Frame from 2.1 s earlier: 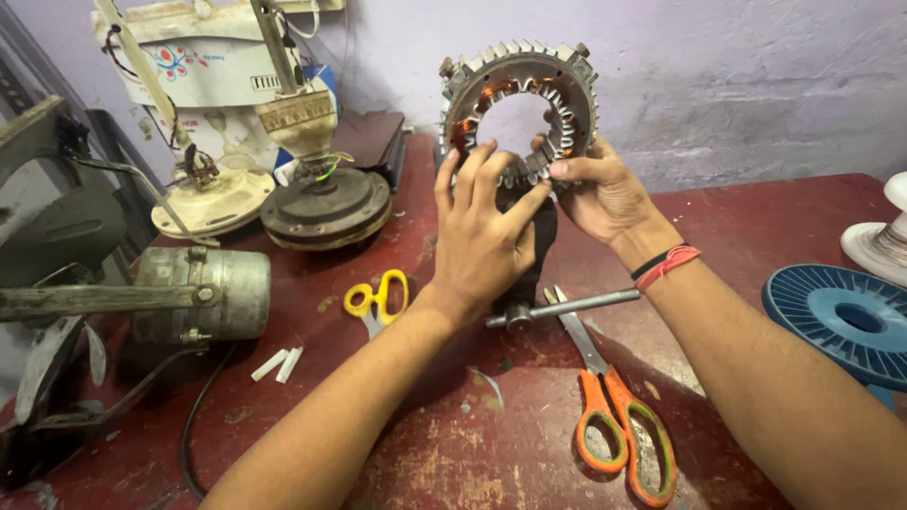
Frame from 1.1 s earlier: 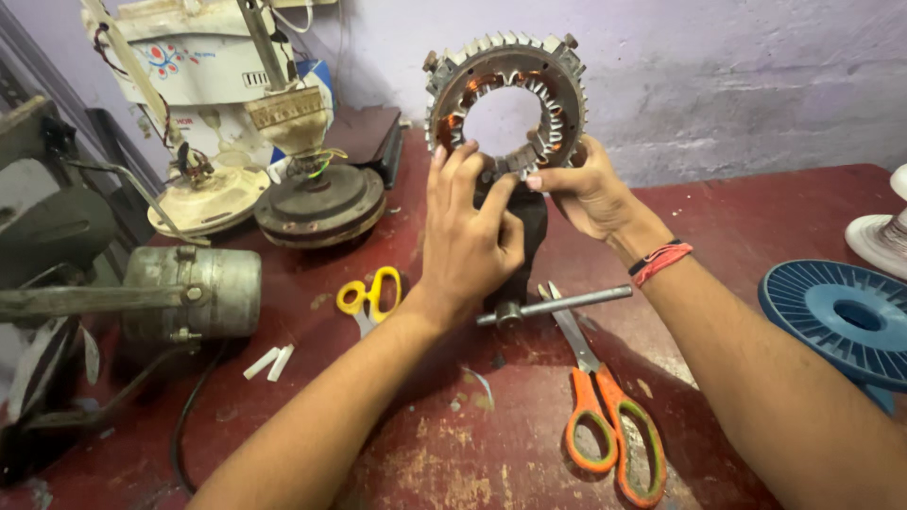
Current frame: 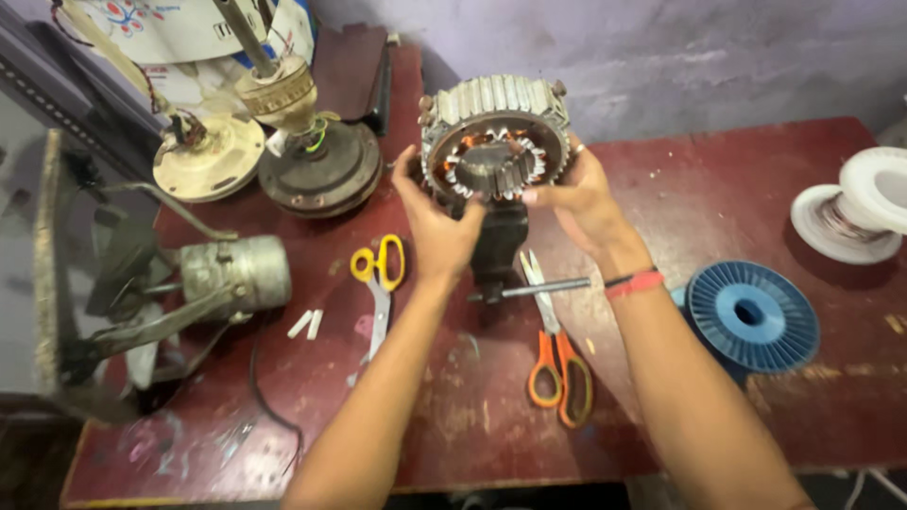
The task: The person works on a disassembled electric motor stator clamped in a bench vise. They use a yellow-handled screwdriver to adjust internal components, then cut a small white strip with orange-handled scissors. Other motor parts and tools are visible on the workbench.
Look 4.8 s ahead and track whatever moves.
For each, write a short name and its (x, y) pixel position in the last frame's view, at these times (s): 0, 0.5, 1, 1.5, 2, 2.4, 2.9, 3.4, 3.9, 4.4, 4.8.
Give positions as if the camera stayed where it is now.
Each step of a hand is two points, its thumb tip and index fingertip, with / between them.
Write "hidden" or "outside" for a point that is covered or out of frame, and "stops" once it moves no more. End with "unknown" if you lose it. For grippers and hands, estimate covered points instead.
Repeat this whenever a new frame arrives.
yellow-handled scissors: (380, 295) (380, 295) (380, 295) (380, 295) (380, 295) (380, 295) (388, 373) (389, 378) (395, 367) (392, 325) (374, 256)
orange-handled scissors: (553, 340) (553, 340) (553, 340) (553, 340) (553, 340) (553, 340) (553, 340) (580, 421) (620, 462) stops
left hand: (479, 195)/(414, 144) (500, 208)/(488, 180) (501, 257)/(497, 243) (504, 281)/(497, 261) (480, 296)/(469, 302) (474, 303)/(461, 320) (399, 378)/(367, 356) (410, 390)/(372, 362) (405, 403)/(375, 370) (406, 366)/(380, 350) (425, 273)/(421, 264)
right hand: (524, 199)/(531, 131) (523, 186)/(518, 134) (528, 242)/(522, 189) (532, 258)/(558, 184) (604, 287)/(610, 270) (620, 280)/(622, 276) (591, 361)/(590, 357) (583, 402)/(605, 394) (593, 463)/(640, 438) (645, 364)/(646, 363) (666, 87)/(672, 99)

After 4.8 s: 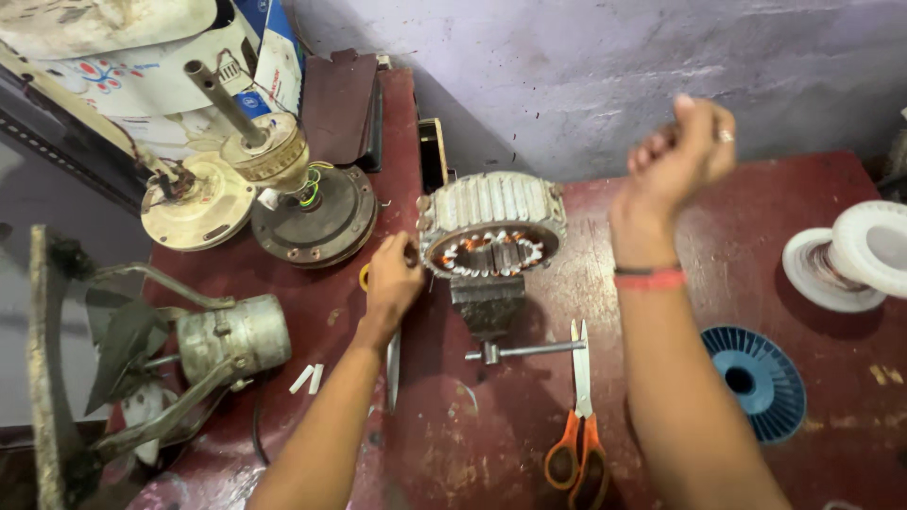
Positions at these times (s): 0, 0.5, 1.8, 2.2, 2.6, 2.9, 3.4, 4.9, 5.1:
yellow-handled screwdriver: hidden hidden hidden hidden hidden (464, 194) (498, 130) (464, 180) (485, 131)
wooden tool drawer: (431, 153) (431, 153) (457, 169) (452, 165) (452, 165) (452, 165) (452, 165) (428, 162) (416, 167)
left hand: (416, 259)/(412, 250) (413, 219)/(407, 225) stops
right hand: (680, 103)/(684, 119) (475, 131)/(476, 136) (463, 170)/(469, 159) (434, 222)/(442, 215) (446, 229)/(447, 224) (461, 203)/(456, 196) (494, 110)/(497, 117) (454, 188)/(452, 194) (488, 92)/(488, 106)

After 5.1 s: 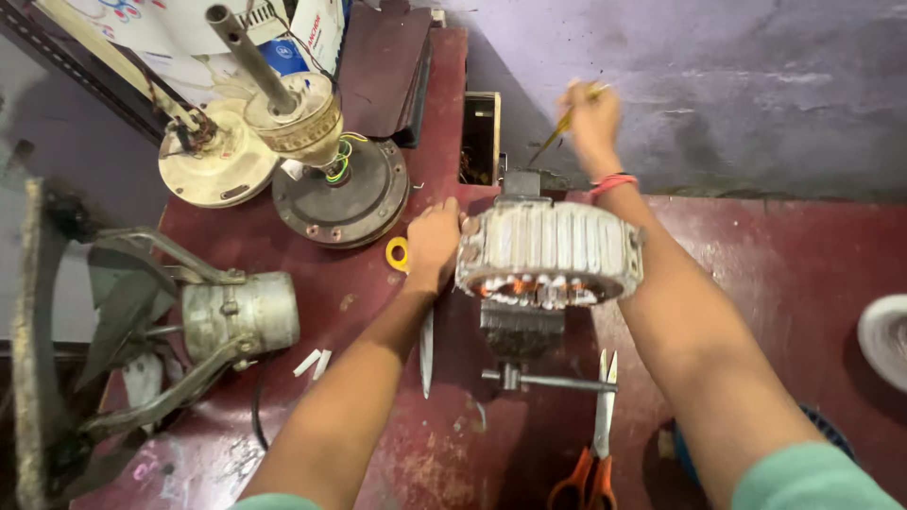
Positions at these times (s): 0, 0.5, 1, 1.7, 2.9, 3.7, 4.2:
yellow-handled screwdriver: (561, 126) (773, 317) outside outside (779, 292) (572, 170) (556, 169)
left hand: (460, 215)/(453, 217) (443, 213)/(436, 215) (344, 389)/(341, 389) (540, 411)/(554, 429) (526, 389)/(533, 352) stops
right hand: (576, 82)/(572, 98) outside/(833, 300) outside outside (718, 251)/(711, 242) (544, 211)/(551, 219) (533, 222)/(546, 225)

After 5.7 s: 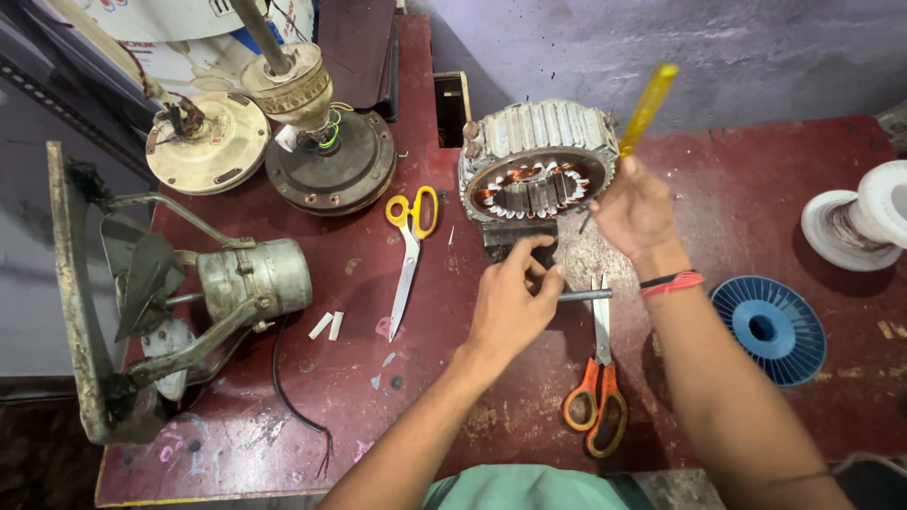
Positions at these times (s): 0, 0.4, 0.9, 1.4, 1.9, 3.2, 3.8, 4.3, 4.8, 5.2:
yellow-handled screwdriver: (632, 137) (569, 88) (582, 88) (587, 87) (653, 137) (633, 189) (631, 185) (591, 92) stops
left hand: (559, 269)/(549, 241) (592, 244)/(558, 232) (573, 223)/(565, 239) (576, 212)/(568, 233) (558, 220)/(549, 195) (572, 245)/(550, 168) (563, 238)/(533, 178) (564, 245)/(549, 171) (568, 271)/(554, 206) (560, 278)/(550, 223)
right hand: (625, 152)/(609, 158) (630, 118)/(569, 113) (634, 121)/(578, 118) (634, 133)/(578, 122) (662, 148)/(638, 145) (568, 216)/(607, 175) (574, 212)/(618, 168) (569, 214)/(562, 156) (569, 216)/(565, 160) (561, 217)/(564, 160)

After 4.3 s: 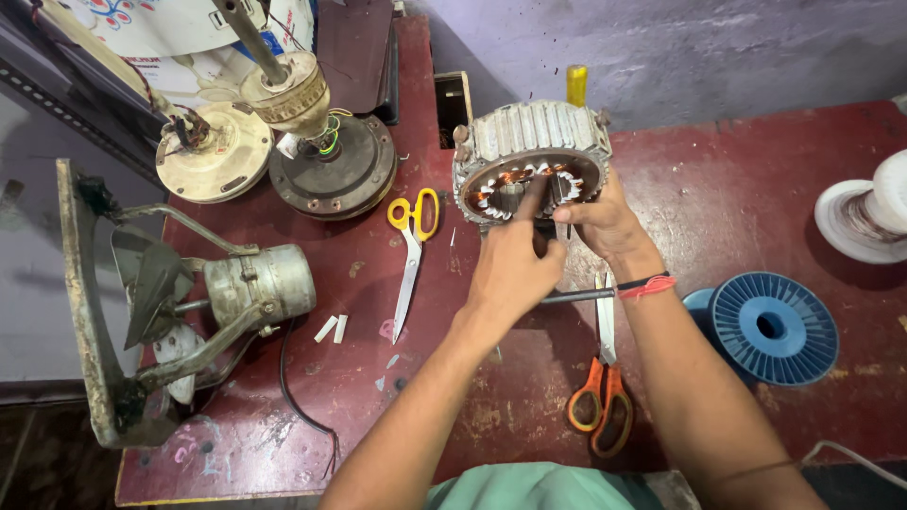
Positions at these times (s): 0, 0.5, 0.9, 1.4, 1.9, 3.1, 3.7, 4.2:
yellow-handled screwdriver: (575, 89) (584, 91) (581, 93) (585, 96) (590, 91) (598, 323) (588, 322) (604, 324)
left hand: (553, 245)/(536, 171) (558, 271)/(541, 207) (552, 279)/(540, 223) (540, 271)/(528, 217) (521, 251)/(488, 239) (530, 228)/(489, 155) (533, 230)/(497, 163) (509, 250)/(506, 214)
right hand: (557, 214)/(550, 154) (558, 215)/(553, 159) (550, 217)/(552, 159) (548, 222)/(550, 166) (576, 221)/(573, 163) (564, 286)/(584, 289) (561, 281)/(578, 290) (573, 280)/(591, 290)

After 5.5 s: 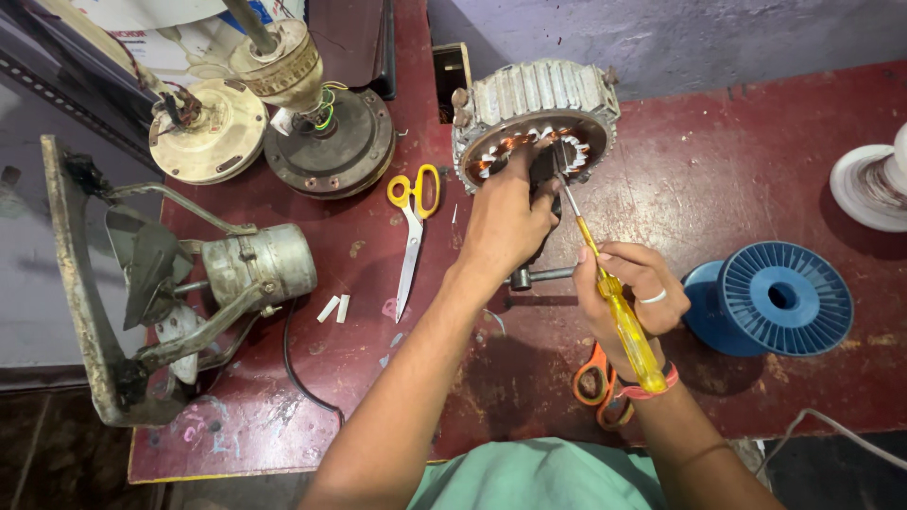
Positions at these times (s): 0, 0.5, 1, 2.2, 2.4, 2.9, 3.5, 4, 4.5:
yellow-handled screwdriver: (612, 289) (607, 295) (596, 293) (577, 261) (572, 260) (578, 281) (579, 292) (654, 362) (511, 346)
left hand: (552, 186)/(543, 145) (551, 190)/(529, 150) (541, 195)/(527, 149) (544, 190)/(525, 153) (544, 193)/(526, 151) (546, 190)/(526, 148) (549, 192)/(523, 139) (555, 189)/(534, 136) (512, 310)/(510, 301)
right hand: (585, 251)/(604, 259) (582, 252)/(598, 264) (570, 255)/(585, 262) (557, 221)/(569, 229) (556, 216)/(566, 230) (563, 241)/(575, 259) (563, 251)/(574, 268) (615, 297)/(637, 304) (505, 367)/(525, 358)

